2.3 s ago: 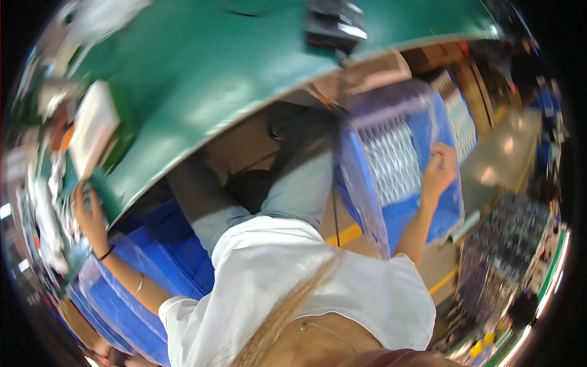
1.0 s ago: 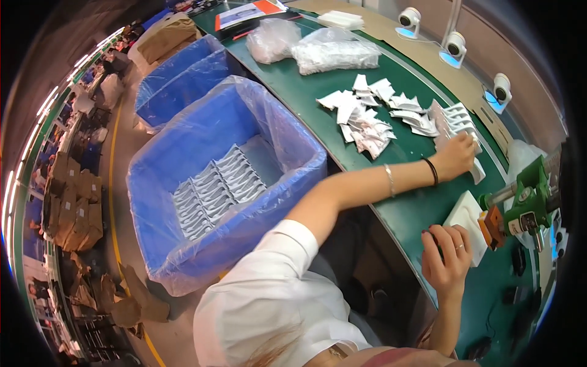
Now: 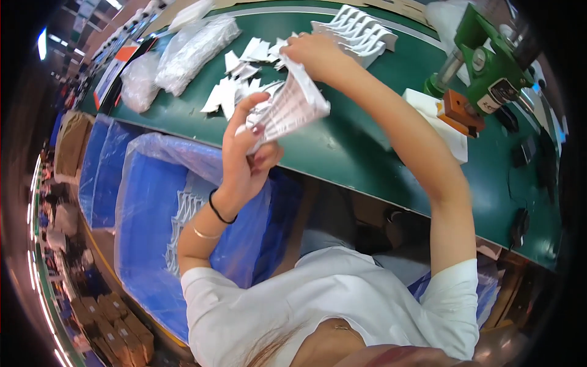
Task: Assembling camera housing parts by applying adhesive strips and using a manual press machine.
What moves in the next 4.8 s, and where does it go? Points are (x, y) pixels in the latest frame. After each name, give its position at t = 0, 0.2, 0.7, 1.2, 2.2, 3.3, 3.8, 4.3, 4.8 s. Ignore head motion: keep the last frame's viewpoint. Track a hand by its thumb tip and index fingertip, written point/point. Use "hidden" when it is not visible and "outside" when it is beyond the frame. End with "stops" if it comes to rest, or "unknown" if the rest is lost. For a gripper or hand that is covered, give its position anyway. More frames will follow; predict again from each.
white ribbed plastic bracket: (289, 106) (336, 161) (351, 164) (352, 143) (362, 144) hidden hidden (428, 173) (445, 135)
white curved cover piece: hidden hidden (302, 71) (306, 59) (361, 155) hidden hidden (432, 183) (445, 141)
left hand: (259, 121)/(269, 95) (304, 165)/(326, 140) (327, 174)/(344, 150) (333, 160)/(342, 134) (343, 170)/(350, 142) (289, 149)/(285, 137) (302, 161)/(299, 142) (406, 172)/(406, 165) (422, 136)/(432, 121)
right hand: (300, 58)/(295, 55) (307, 57)/(299, 52) (314, 68)/(305, 62) (325, 46)/(322, 45) (384, 150)/(379, 144) (327, 160)/(329, 154) (339, 169)/(338, 161) (448, 191)/(465, 168) (454, 162)/(466, 130)

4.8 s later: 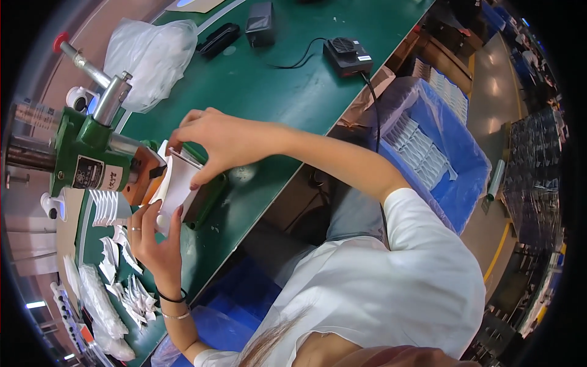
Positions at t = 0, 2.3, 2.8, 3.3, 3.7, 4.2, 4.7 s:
white ribbed plastic bracket: (172, 188) (187, 173) (192, 167) (185, 167) (187, 164) (198, 131) (204, 99)
white curved cover piece: (179, 188) (175, 189) (180, 185) (175, 180) (176, 178) (186, 137) (210, 101)
metal press lever with red knob: (84, 64) hidden (142, 149) hidden hidden hidden (86, 62)
left hand: (173, 210)/(156, 202) (188, 211)/(140, 179) (186, 208)/(142, 175) (166, 201)/(153, 191) (166, 203)/(151, 192) (126, 207)/(111, 195) (129, 221)/(113, 209)

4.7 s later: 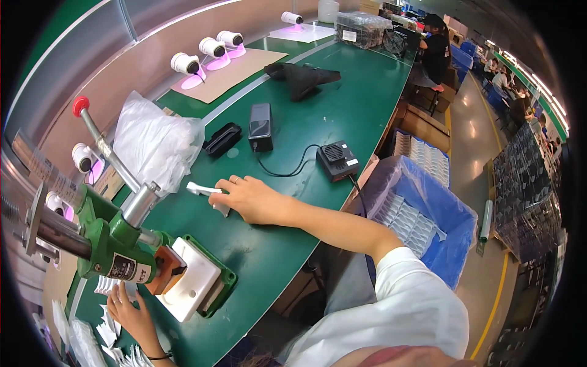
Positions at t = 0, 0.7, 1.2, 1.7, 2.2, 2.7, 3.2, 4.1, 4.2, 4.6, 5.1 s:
white ribbed plastic bracket: (210, 195) (205, 203) (204, 205) (223, 198) (223, 198) (223, 198) hidden hidden hidden hidden hidden
white ribbed plastic bracket: hidden hidden hidden hidden hidden outside outside (163, 349) (160, 347) (168, 353) (168, 354)
white curved cover piece: hidden hidden hidden hidden hidden hidden hidden (127, 340) (136, 332) (158, 334) (166, 352)
left hand: (134, 296)/(119, 282) (132, 292)/(120, 280) (105, 287)/(99, 282) (130, 299)/(109, 291) (153, 347)/(109, 324) (169, 365)/(162, 359) outside/(191, 366) (164, 358)/(157, 352) (162, 357)/(154, 350) (165, 359)/(165, 353) (168, 357)/(170, 353)
right hand: (238, 203)/(218, 199) (224, 206)/(220, 200) (218, 210)/(223, 208) (200, 359)/(176, 339) (169, 360)/(137, 332) (188, 361)/(177, 351) (144, 328)/(128, 333) (124, 330)/(112, 333) (133, 322)/(121, 323) (157, 327)/(144, 327) (165, 350)/(150, 352)

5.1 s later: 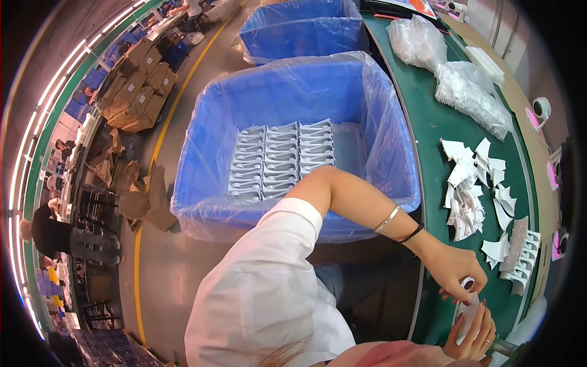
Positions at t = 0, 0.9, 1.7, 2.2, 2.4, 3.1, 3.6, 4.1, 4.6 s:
white ribbed plastic bracket: (465, 310) (461, 321) (460, 320) (455, 318) (451, 323) (448, 328) (444, 321) (442, 322) (443, 331)
white curved cover piece: (469, 317) (453, 329) (452, 330) (447, 333) (446, 338) stops
left hand: (465, 304)/(462, 297) (456, 315)/(465, 310) (452, 315)/(460, 306) (454, 315)/(456, 306) (453, 317)/(456, 307) (446, 324)/(449, 311) (441, 323)/(447, 311) (443, 320)/(448, 309) (450, 319)/(450, 309)
right hand: (469, 311)/(483, 302) (443, 335)/(463, 323) (444, 333)/(465, 325) (440, 333)/(461, 324) (436, 339)/(459, 327) (444, 333)/(459, 324) (440, 332)/(454, 323) (435, 331)/(453, 322) (440, 350)/(446, 346)

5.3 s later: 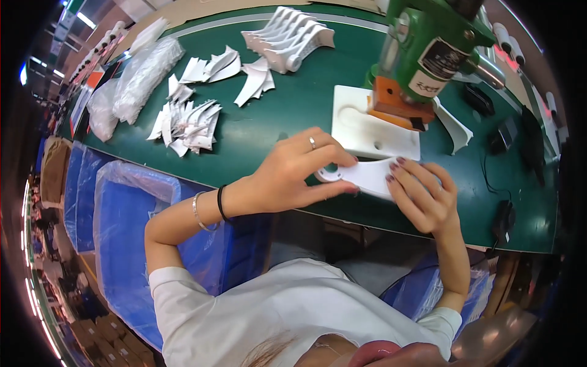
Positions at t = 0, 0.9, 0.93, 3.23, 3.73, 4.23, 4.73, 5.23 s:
white ribbed plastic bracket: (362, 175) (370, 140) (369, 139) (367, 131) (373, 133) (359, 118) (382, 125) (444, 126)
white curved cover piece: (371, 178) (381, 141) (380, 140) (380, 136) (387, 136) (371, 125) (386, 130) (443, 127)
left hand: (348, 188)/(348, 163) (373, 135)/(371, 119) (372, 133)/(370, 118) (366, 160)/(359, 79) (383, 131)/(385, 100) (345, 124)/(346, 101) (347, 125)/(351, 104) (351, 125)/(356, 97)
right hand: (399, 186)/(396, 183) (417, 130)/(423, 120) (417, 127)/(423, 117) unknown

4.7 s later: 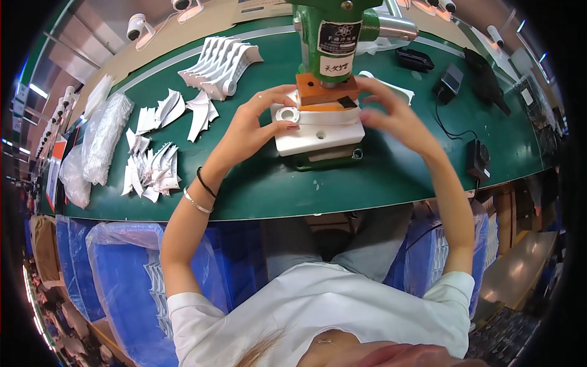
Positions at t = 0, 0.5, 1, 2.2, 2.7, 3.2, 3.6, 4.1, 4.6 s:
white ribbed plastic bracket: (319, 116) (372, 95) (398, 65) (383, 82) (391, 92) stops
white curved cover piece: (327, 118) (376, 96) (390, 62) (377, 83) (384, 86) stops
white ribbed plastic bracket: hidden hidden hidden (240, 69) (244, 63) (192, 63) (147, 115) (207, 196) (255, 212)
white curved cover piece: hidden hidden hidden hidden hidden hidden hidden (196, 131) (171, 153)
left hand: (292, 126)/(290, 106) (295, 126)/(292, 99) (263, 103)/(268, 98) (216, 87)/(218, 78) (238, 80)/(229, 80) (175, 83)/(172, 86) (135, 138)/(140, 126) (185, 203)/(191, 186) (234, 206)/(245, 201)
right hand: (358, 115)/(351, 80) (387, 104)/(384, 69) (385, 45)/(388, 34) (394, 92)/(393, 76) (397, 56)/(403, 49) (424, 51)/(423, 43) (253, 147)/(239, 141) (207, 127)/(198, 125) (201, 151)/(186, 132)

